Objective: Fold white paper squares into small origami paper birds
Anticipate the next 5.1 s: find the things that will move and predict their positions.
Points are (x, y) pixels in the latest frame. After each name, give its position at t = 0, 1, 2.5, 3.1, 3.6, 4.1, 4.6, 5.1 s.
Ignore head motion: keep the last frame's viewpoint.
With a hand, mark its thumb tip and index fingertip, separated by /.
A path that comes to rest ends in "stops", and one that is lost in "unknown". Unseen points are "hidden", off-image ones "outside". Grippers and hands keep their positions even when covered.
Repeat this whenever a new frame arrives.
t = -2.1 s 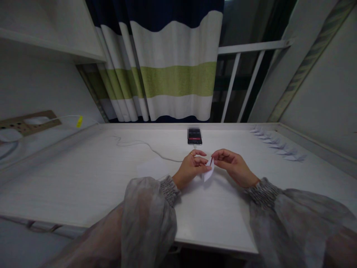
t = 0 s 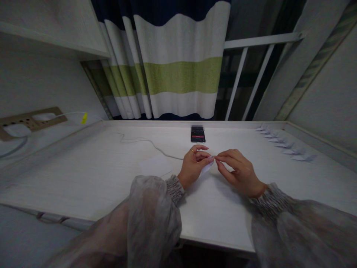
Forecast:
white origami paper bird: (210, 165) (213, 161) (212, 168) (218, 159) (215, 159) (214, 166) (213, 170) (213, 171)
left hand: (215, 159)/(207, 150) (216, 161)/(209, 150) (220, 165)/(204, 153) (218, 161)/(210, 161) (216, 161)/(212, 165) (214, 165)/(210, 170) (214, 166)/(211, 171) (215, 164)/(209, 179)
right hand: (217, 163)/(213, 162) (216, 158)/(216, 162) (215, 161)/(217, 166) (223, 156)/(227, 164) (219, 159)/(221, 158) (216, 160)/(216, 175) (215, 165)/(217, 174) (213, 166)/(217, 178)

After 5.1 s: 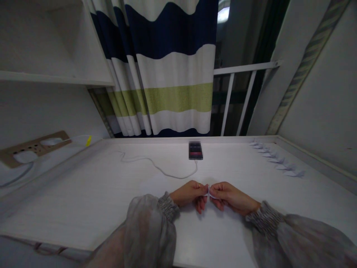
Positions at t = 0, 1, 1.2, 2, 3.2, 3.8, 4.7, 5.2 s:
white origami paper bird: (209, 194) (210, 185) stops
left hand: (210, 186)/(206, 201) (209, 179)/(206, 192) (207, 179)/(205, 193) (206, 180)/(202, 191) (201, 175)/(197, 189) (199, 175)/(197, 189) (201, 179)/(196, 187) (197, 170)/(202, 181)
right hand: (209, 189)/(213, 200) (212, 182)/(218, 194) (213, 183)/(219, 195) (212, 183)/(220, 195) (215, 182)/(222, 195) stops

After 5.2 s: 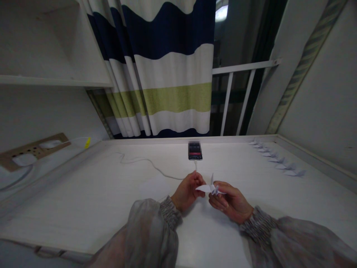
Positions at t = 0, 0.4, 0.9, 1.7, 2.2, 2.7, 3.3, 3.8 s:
white origami paper bird: (211, 189) (207, 192) (207, 192) (207, 193) (205, 188) (206, 190) (203, 187) (202, 188)
left hand: (196, 172)/(201, 183) (208, 188)/(209, 186) (209, 188)/(207, 186) (210, 190)/(206, 187) (207, 186)/(205, 184) stops
right hand: (215, 185)/(223, 199) (205, 187)/(206, 200) (210, 186)/(216, 198) (209, 189)/(214, 196) (210, 184)/(214, 194) (213, 186)/(219, 195) (214, 186)/(211, 183) (217, 191)/(208, 188)

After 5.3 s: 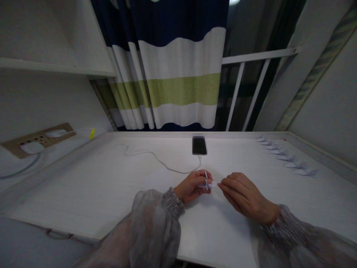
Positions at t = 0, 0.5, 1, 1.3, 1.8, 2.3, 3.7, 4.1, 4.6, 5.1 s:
white origami paper bird: (209, 185) (214, 190) (215, 188) (213, 186) (212, 186) (211, 184) (214, 182) (215, 179) (215, 177) (215, 176)
left hand: (214, 182)/(211, 180) (216, 189)/(212, 184) (217, 188)/(213, 184) (214, 185)/(211, 181) (213, 185)/(211, 182) (211, 183)/(209, 179) (212, 177)/(207, 185) (211, 176)/(206, 183) (208, 175)/(202, 181) (206, 174)/(201, 179)
right hand: (223, 190)/(216, 190) (227, 171)/(223, 188) (224, 184)/(228, 192) (224, 183)/(228, 190) (208, 149)/(206, 141) (206, 147)/(204, 141) (218, 178)/(222, 189) (219, 176)/(224, 188) (222, 174)/(226, 186) (226, 172)/(231, 185)

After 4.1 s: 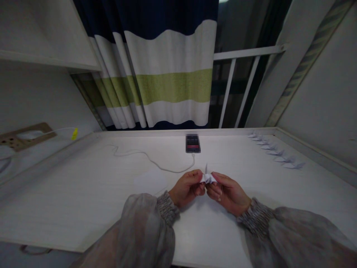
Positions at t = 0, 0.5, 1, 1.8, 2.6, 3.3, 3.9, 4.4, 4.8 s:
white origami paper bird: (208, 178) (208, 176) (208, 175) (208, 170) (206, 184) (204, 188) (202, 186) (205, 183) (205, 184)
left hand: (204, 175)/(199, 182) (201, 173)/(196, 180) (199, 173)/(194, 178) (207, 175)/(202, 181) (203, 173)/(202, 171) (201, 174)/(199, 174) (198, 168)/(199, 169) (206, 178)/(202, 176) (205, 178)/(198, 179)
right hand: (212, 174)/(217, 186) (215, 172)/(220, 184) (220, 169)/(224, 183) (214, 170)/(215, 173) (209, 178)/(214, 184) (209, 182)/(213, 186) (208, 183)/(211, 186) (211, 179)/(213, 183) (211, 180)/(214, 184)

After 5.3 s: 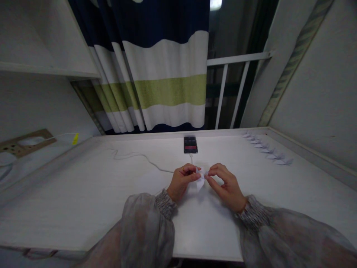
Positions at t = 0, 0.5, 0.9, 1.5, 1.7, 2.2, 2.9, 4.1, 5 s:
white origami paper bird: (201, 179) (227, 173) (307, 176) (299, 171) (296, 170) (292, 168) (293, 168) (298, 171) (298, 171)
left hand: (201, 176)/(199, 172) (199, 172)/(202, 174) (209, 184)/(208, 187) (212, 185)/(209, 190) (213, 185)/(209, 190) (214, 184)/(210, 190) (214, 184)/(210, 190) (213, 184)/(210, 189) (202, 185)/(202, 189)
right hand: (208, 177)/(208, 180) (235, 174)/(233, 176) (319, 176)/(314, 179) (310, 172)/(307, 175) (306, 172)/(304, 174) (302, 170)/(301, 171) (303, 170)/(302, 171) (321, 166)/(318, 168) (197, 157)/(196, 160)

